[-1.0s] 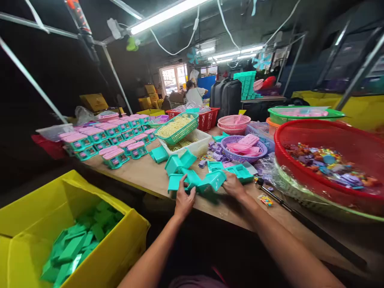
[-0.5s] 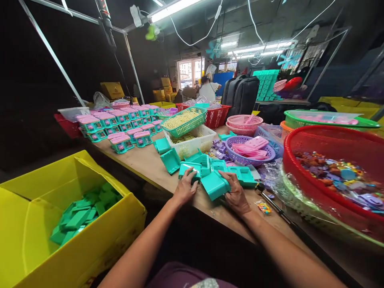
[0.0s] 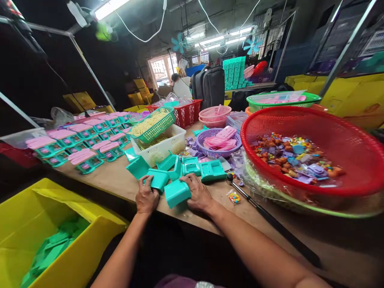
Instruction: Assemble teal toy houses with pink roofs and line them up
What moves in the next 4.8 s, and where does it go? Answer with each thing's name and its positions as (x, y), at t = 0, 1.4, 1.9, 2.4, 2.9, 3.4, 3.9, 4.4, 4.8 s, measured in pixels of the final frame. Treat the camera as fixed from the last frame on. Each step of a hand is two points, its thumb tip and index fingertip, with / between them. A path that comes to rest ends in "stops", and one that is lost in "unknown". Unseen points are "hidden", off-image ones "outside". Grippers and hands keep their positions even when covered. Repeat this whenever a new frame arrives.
teal house back half: (177, 193) (163, 194) (176, 199) (175, 192) (144, 188) (144, 188) (144, 188) (163, 190) (168, 194)
teal house front half: (191, 166) hidden (203, 170) (195, 170) (192, 169) (192, 169) (192, 169) (196, 167) (188, 169)
teal house shell half: (158, 179) (147, 180) (147, 180) (147, 180) (151, 178) (159, 184) (182, 131) (203, 137) (203, 137)
bunch of teal house pieces: (170, 165) (170, 165) (170, 165) (170, 165) (164, 163) (164, 167) (192, 125) (203, 128) (203, 128)
left hand: (154, 187)/(154, 176) (198, 162)/(192, 156) (198, 160)/(195, 148) (188, 164)/(193, 155) (150, 180)/(140, 165) (157, 191)/(151, 177) (178, 155)/(174, 141) (199, 174)/(202, 159) (193, 181)/(200, 157)
right hand: (190, 198)/(180, 180) (179, 214)/(188, 183) (196, 209)/(204, 181) (194, 199)/(207, 176) (161, 183)/(162, 167) (161, 185)/(165, 172) (186, 144)/(187, 131) (180, 208)/(193, 180) (194, 215)/(210, 174)

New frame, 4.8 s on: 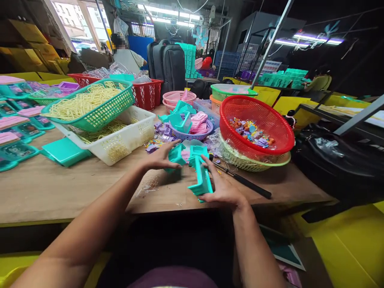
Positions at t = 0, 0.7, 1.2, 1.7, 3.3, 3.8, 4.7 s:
teal house back half: (201, 178) (175, 183) (172, 184) (170, 185) (166, 178) (159, 179) (152, 182)
teal house front half: (175, 157) (160, 182) (160, 183) (165, 186) (170, 177) (163, 179) (165, 173)
left hand: (181, 169)/(182, 142) (164, 204)/(166, 167) (163, 205)/(165, 166) (168, 209)/(168, 168) (170, 176)/(176, 171) (174, 192)/(166, 169) (176, 190)/(161, 169)
right hand: (197, 199)/(201, 156) (184, 203)/(189, 164) (180, 210)/(195, 163) (180, 212)/(189, 167) (178, 188)/(191, 162) (183, 185)/(181, 166) (187, 152)/(174, 159)

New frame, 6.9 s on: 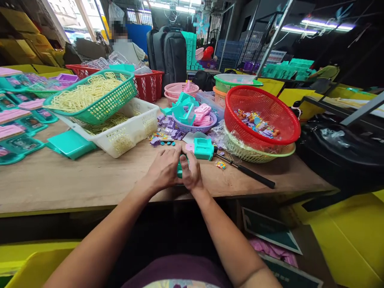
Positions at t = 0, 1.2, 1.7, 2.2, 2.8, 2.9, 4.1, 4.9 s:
teal house back half: (180, 169) (168, 169) (167, 165) (166, 166) (157, 162) (156, 162) (155, 160) (149, 157)
teal house front half: (179, 166) (166, 176) (165, 168) (162, 162) (154, 153) (153, 154) (152, 153) (147, 150)
black-handled hammer: (244, 169) (244, 169) (244, 169) (243, 166) (208, 166) (203, 166) (181, 138) (195, 165)
left hand: (185, 177)/(183, 145) (173, 179)/(161, 160) (167, 163)/(166, 159) (166, 151)/(162, 159) (165, 180)/(160, 177) (161, 166)/(155, 176) (155, 161)/(148, 168) (150, 161)/(144, 166)
right hand: (182, 155)/(178, 147) (176, 166)/(170, 157) (194, 151)/(191, 142) (244, 169)/(242, 166) (215, 175)/(210, 174) (208, 176)/(205, 173) (185, 149)/(186, 154) (203, 173)/(200, 173)

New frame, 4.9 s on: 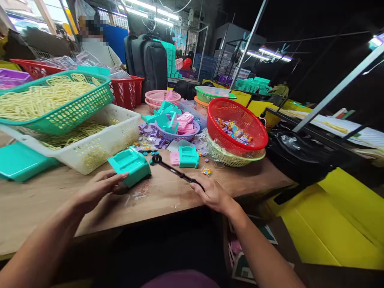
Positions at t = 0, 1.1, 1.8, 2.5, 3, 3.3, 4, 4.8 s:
teal house back half: (132, 172) (155, 153) (133, 158) stops
teal house front half: (128, 163) (155, 147) (132, 152) stops
black-handled hammer: (182, 175) (181, 165) stops
teal house front with pink door: (187, 157) (178, 154) (175, 168) (173, 154) stops
left hand: (133, 176)/(125, 182) (148, 156)/(152, 155) (175, 155)/(183, 151) (214, 124)/(222, 126) (226, 139)/(227, 139) (235, 134)/(231, 133) (158, 186)/(160, 180) (155, 195)/(159, 182)
right hand: (191, 184)/(188, 184) (171, 164)/(167, 159) (182, 160)/(180, 158) (224, 123)/(218, 124) (236, 139)/(231, 136) (238, 130)/(233, 129) (172, 179)/(169, 175) (174, 171)/(169, 171)

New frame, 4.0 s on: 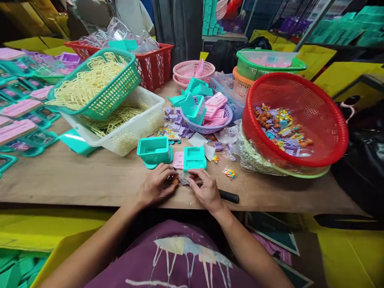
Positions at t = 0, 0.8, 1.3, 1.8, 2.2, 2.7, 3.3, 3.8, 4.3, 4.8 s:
teal house back half: (154, 154) (154, 154) (158, 151) (152, 171) (148, 174) (152, 171) (155, 172) (155, 172) (156, 176) (159, 175)
teal house front half: (154, 146) (154, 146) (155, 144) (151, 168) (150, 171) (154, 168) (157, 169) (156, 169) (157, 173) (160, 172)
small brown toy figure: hidden (171, 184) (172, 179) (173, 174) (161, 166) (155, 164) (157, 164) (156, 164) (157, 166) hidden
clear plastic window piece: (185, 179) (184, 181) (184, 181) (184, 181) (184, 181) (189, 176) (194, 180) (192, 190) (187, 195) (172, 159)
left hand: (175, 182)/(178, 177) (172, 189)/(176, 179) (163, 152)/(164, 148) (151, 159)/(151, 159) (156, 158)/(157, 162) (160, 167)/(157, 164) stops
right hand: (188, 180)/(186, 174) (193, 169)/(188, 167) (175, 176)/(172, 175) (173, 175)/(174, 174) (154, 166)/(159, 166) (192, 172)/(188, 166) (191, 175)/(189, 173) (190, 206)/(190, 183) (188, 190)/(189, 196) (171, 156)/(171, 157)

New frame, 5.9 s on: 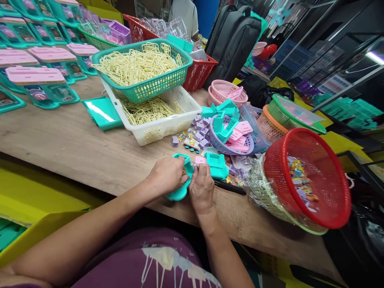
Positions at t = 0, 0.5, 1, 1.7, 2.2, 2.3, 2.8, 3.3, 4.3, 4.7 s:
teal house back half: (180, 182) (178, 182) (177, 186) (177, 183) (178, 174) (178, 175) (174, 176) (166, 181) (172, 187) (176, 189)
teal house front half: (182, 179) (180, 179) (180, 183) (176, 186) (181, 180) (180, 181) (170, 187) (162, 192) (175, 185) (178, 186)
small brown toy figure: hidden (184, 172) hidden hidden hidden hidden hidden hidden (183, 179) (183, 180)
clear plastic window piece: (191, 170) (188, 167) (192, 176) hidden hidden hidden hidden hidden (187, 175) (199, 171)
left hand: (187, 174)/(180, 167) (197, 180)/(187, 175) (191, 182)/(188, 178) (178, 200)/(173, 191) (196, 179)/(187, 180) (196, 183)/(187, 183) (159, 180)/(164, 167) (162, 202)/(157, 190) unknown
right hand: (197, 168)/(194, 168) (187, 175)/(191, 160) (189, 183)/(188, 167) (174, 202)/(187, 167) (181, 189)/(190, 172) (184, 190)/(191, 172) (174, 200)/(189, 169) (169, 203)/(183, 173) (189, 185)/(188, 163) (204, 175)/(200, 159)

